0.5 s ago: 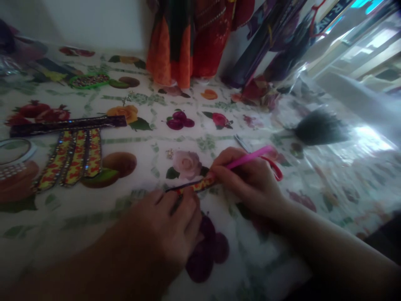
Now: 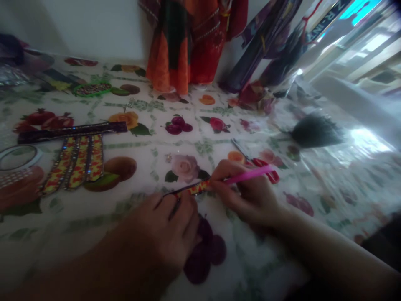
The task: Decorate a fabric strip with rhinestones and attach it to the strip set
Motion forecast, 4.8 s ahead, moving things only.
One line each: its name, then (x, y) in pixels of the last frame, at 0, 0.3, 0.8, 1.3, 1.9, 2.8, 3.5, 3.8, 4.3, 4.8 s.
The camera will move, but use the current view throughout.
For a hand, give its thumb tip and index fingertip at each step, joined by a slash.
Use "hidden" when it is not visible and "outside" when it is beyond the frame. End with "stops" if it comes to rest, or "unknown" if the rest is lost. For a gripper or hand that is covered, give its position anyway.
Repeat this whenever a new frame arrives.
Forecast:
pink rhinestone picker pen: (243, 176) (237, 180) (257, 180) (212, 142) (208, 144) (208, 143) (210, 141) (208, 143) stops
left hand: (197, 228)/(197, 201) (194, 227)/(196, 201) (198, 226)/(195, 202) (193, 221)/(193, 203) stops
right hand: (214, 185)/(214, 189) (212, 189)/(212, 190) (221, 186)/(219, 188) (194, 148)/(195, 154) (191, 150)/(192, 156) stops

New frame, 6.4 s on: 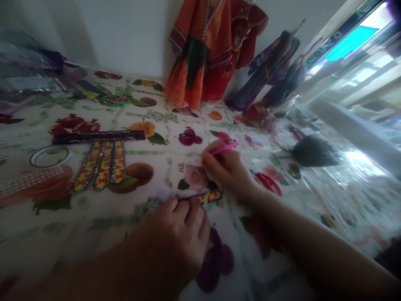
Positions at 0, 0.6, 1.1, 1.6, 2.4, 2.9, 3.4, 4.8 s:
pink rhinestone picker pen: (219, 150) (217, 151) (218, 149) (237, 149) (238, 187) (235, 190) (246, 176) (213, 152)
right hand: (204, 155)/(205, 162) (203, 157)/(204, 163) (204, 154)/(205, 163) (212, 155)/(213, 165) (215, 194)/(212, 194) (213, 195)/(211, 195) (221, 180)/(220, 188) (197, 157)/(198, 162)

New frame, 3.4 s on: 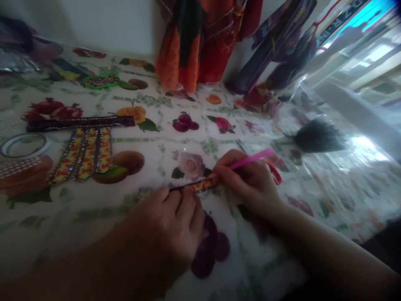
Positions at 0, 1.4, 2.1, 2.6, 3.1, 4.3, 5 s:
pink rhinestone picker pen: (244, 161) (209, 136) (206, 139) (208, 135) (209, 135) (207, 136) (204, 137)
left hand: (202, 224)/(199, 199) (196, 220)/(198, 203) (197, 217)/(200, 201) stops
right hand: (218, 167)/(216, 176) (192, 143)/(192, 149) (190, 144)/(191, 150) (190, 143)/(193, 150) (191, 142)/(193, 150) (190, 142)/(190, 148) (189, 145)/(191, 150)

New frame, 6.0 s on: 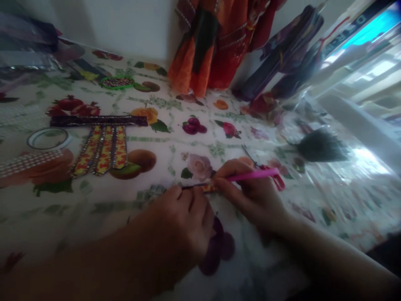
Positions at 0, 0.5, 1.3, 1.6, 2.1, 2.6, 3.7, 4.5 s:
pink rhinestone picker pen: (246, 176) (244, 177) (257, 175) (292, 200) (248, 150) (233, 148) (252, 174) (245, 178)
left hand: (203, 218)/(205, 203) (204, 219)/(206, 200) (208, 219)/(207, 199) (209, 225)/(206, 202) (215, 220)/(207, 198) (214, 220)/(206, 197) (208, 220)/(206, 201) (207, 218)/(206, 200)
right hand: (217, 182)/(217, 184) (216, 184)/(215, 182) (222, 180)/(223, 184) (237, 194)/(238, 196) (224, 156)/(223, 160) (215, 152)/(216, 155) (221, 179)/(221, 180) (217, 184)/(216, 184)

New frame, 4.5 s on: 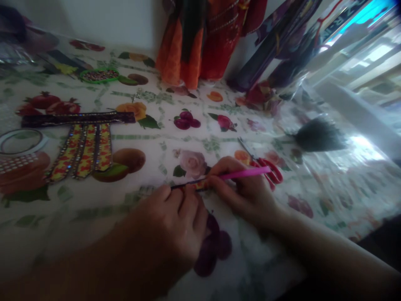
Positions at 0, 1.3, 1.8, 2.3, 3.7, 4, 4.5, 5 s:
pink rhinestone picker pen: (241, 174) (310, 225) (213, 141) (205, 145) (239, 174) (238, 173) (233, 176) (277, 198)
left hand: (201, 218)/(200, 198) (209, 224)/(201, 199) (200, 215)/(202, 197) (198, 216)/(199, 204) (197, 219)/(198, 202) (199, 216)/(199, 199) (198, 217)/(200, 198) (202, 222)/(201, 201)
right hand: (211, 182)/(210, 182) (242, 209)/(237, 213) (191, 148)/(193, 153) (184, 154)/(186, 157) (210, 181)/(208, 181) (209, 181)/(207, 180) (206, 183)/(204, 182) (223, 191)/(221, 192)

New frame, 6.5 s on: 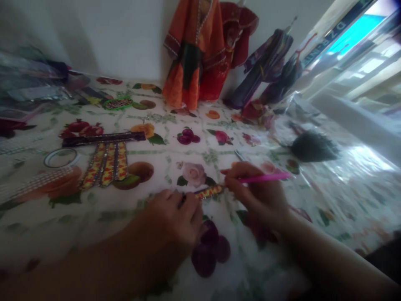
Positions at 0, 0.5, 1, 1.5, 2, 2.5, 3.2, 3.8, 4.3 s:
pink rhinestone picker pen: (258, 178) (206, 148) (202, 153) stops
right hand: (228, 182)/(228, 184) (190, 156)/(192, 160) stops

